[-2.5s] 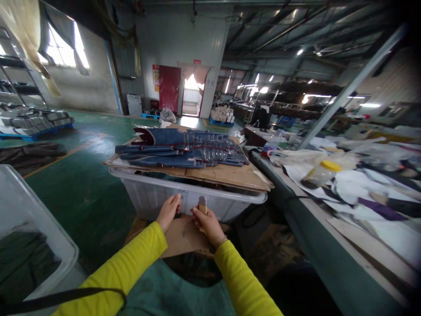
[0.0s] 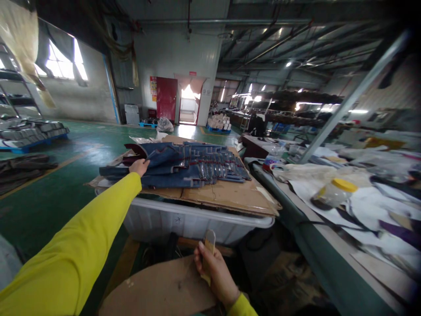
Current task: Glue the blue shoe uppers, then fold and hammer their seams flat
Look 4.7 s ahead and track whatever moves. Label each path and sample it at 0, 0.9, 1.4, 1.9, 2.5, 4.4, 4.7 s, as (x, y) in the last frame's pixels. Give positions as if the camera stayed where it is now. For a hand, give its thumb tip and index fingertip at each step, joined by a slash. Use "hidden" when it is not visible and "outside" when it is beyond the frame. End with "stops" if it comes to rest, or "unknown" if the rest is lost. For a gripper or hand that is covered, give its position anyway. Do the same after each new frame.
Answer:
blue shoe upper with maroon seams: (164, 164) (140, 164) (109, 232) (133, 257) (173, 314) (174, 311) (176, 311)
small flat scraper tool: (209, 248) (206, 215) (196, 216) (179, 219) (240, 273) hidden (236, 276)
left hand: (150, 161)/(147, 164) (66, 58)/(77, 63) outside outside outside (110, 286)/(120, 283) (108, 289)/(117, 276)
right hand: (200, 242)/(196, 253) (193, 207)/(184, 198) unknown

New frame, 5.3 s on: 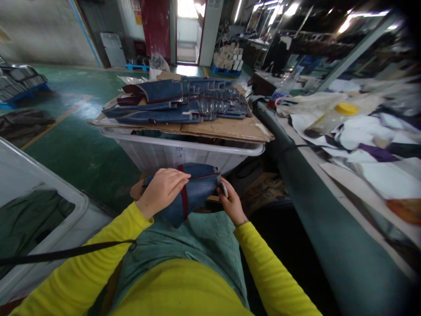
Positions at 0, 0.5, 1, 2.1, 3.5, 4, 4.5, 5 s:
blue shoe upper with maroon seams: (185, 190) (181, 185) (181, 185) (181, 185) (179, 184) (179, 184) (177, 186) (177, 188)
small flat scraper tool: (224, 190) (223, 190) (227, 190) (226, 188) (220, 179) (212, 177) (194, 179) (182, 182)
left hand: (186, 182)/(190, 178) (195, 196)/(210, 186) (201, 199)/(210, 187) (208, 191)/(213, 185) (210, 182)/(214, 177) (203, 186)/(208, 180) (189, 188)/(193, 182) (172, 201)/(177, 187)
right hand: (218, 189)/(217, 180) (217, 191)/(216, 180) (221, 189)/(219, 179) (220, 187)/(217, 181) (226, 185)/(223, 173) (216, 182)/(211, 174) (198, 186)/(193, 177) (186, 189)/(181, 180)

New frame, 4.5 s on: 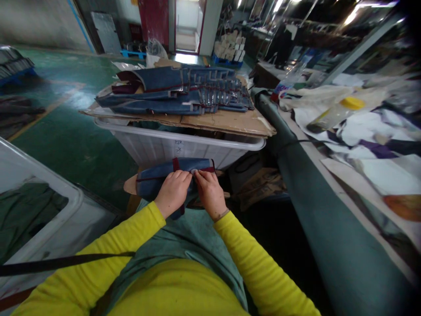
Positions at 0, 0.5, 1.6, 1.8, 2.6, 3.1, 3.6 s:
small flat scraper tool: (195, 173) (182, 176) (176, 177) (173, 174) (159, 178) (134, 179) (172, 177)
left hand: (189, 182)/(194, 176) (172, 195)/(177, 181) (172, 188)/(178, 180) (172, 188)/(176, 180) (154, 194)/(159, 180) (134, 198)/(135, 182) (145, 195)/(146, 181)
right hand: (198, 180)/(193, 171) (186, 183)/(181, 174) (181, 181)/(174, 178) (179, 179)/(171, 175) (163, 186)/(155, 178) (140, 190)/(132, 181) (177, 183)/(170, 175)

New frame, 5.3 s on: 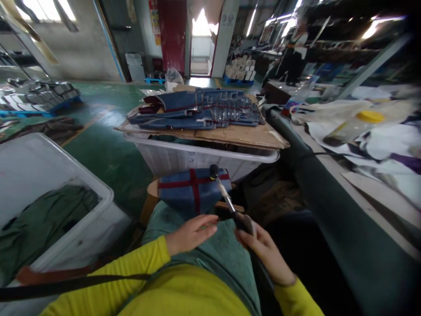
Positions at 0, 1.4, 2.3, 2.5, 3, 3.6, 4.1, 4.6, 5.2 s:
small flat scraper tool: (253, 228) (191, 230) (207, 206) (208, 206) (209, 202) (212, 204) (213, 203) (211, 205) (228, 162)
black-headed hammer with metal handle: (226, 196) (136, 205) (172, 183) (177, 184) (180, 189) (209, 183) (225, 166) (243, 128) (232, 131)
left hand: (216, 228)/(222, 218) (132, 222)/(132, 225) (161, 201)/(163, 205) (162, 198)/(163, 203) (169, 198)/(168, 202) (197, 185)/(193, 192) (214, 170)/(208, 171) (231, 131)/(233, 131) (196, 203)/(190, 174)
right hand: (242, 231)/(237, 215) (187, 233)/(183, 222) (208, 209)/(203, 196) (209, 208)/(203, 196) (211, 206)/(205, 193) (215, 207)/(208, 194) (220, 209)/(208, 193) (216, 203)/(208, 193) (215, 164)/(216, 158)

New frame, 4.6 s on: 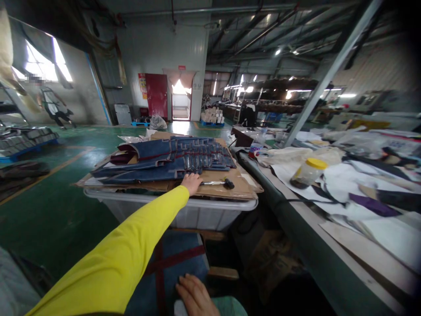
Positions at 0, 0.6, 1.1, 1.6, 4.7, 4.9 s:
blue shoe upper with maroon seams: (164, 268) (160, 274) outside outside stops
small flat scraper tool: (180, 308) (192, 241) (81, 297) (137, 226) (215, 256) (216, 263)
left hand: (201, 184)/(203, 182) outside/(147, 259) unknown
right hand: (187, 299)/(176, 283) (176, 246)/(179, 232) (89, 289)/(56, 276) (139, 229)/(132, 223) (205, 262)/(203, 254) (206, 266)/(203, 258)

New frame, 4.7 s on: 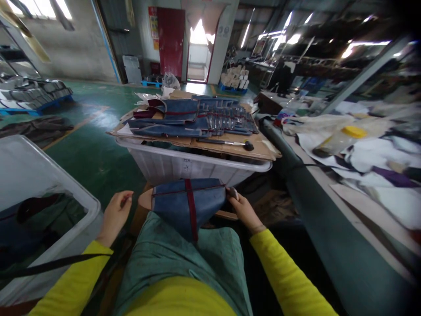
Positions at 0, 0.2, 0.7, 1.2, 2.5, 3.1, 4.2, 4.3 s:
small flat scraper tool: (234, 193) (233, 198) (232, 197) (233, 200) (211, 191) (192, 194) (187, 193) (186, 191)
left hand: (132, 198)/(134, 193) (171, 198)/(178, 190) (212, 200)/(219, 192) (217, 197)/(219, 193) (204, 199)/(209, 192) (182, 207)/(187, 196) (183, 204)/(187, 195) (183, 204)/(187, 195)
right hand: (226, 195)/(222, 192) (225, 198)/(221, 195) (226, 198)/(222, 195) (226, 199)/(223, 201) (214, 197)/(209, 188) (195, 201)/(189, 191) (191, 196)/(186, 195) (191, 195)/(185, 193)

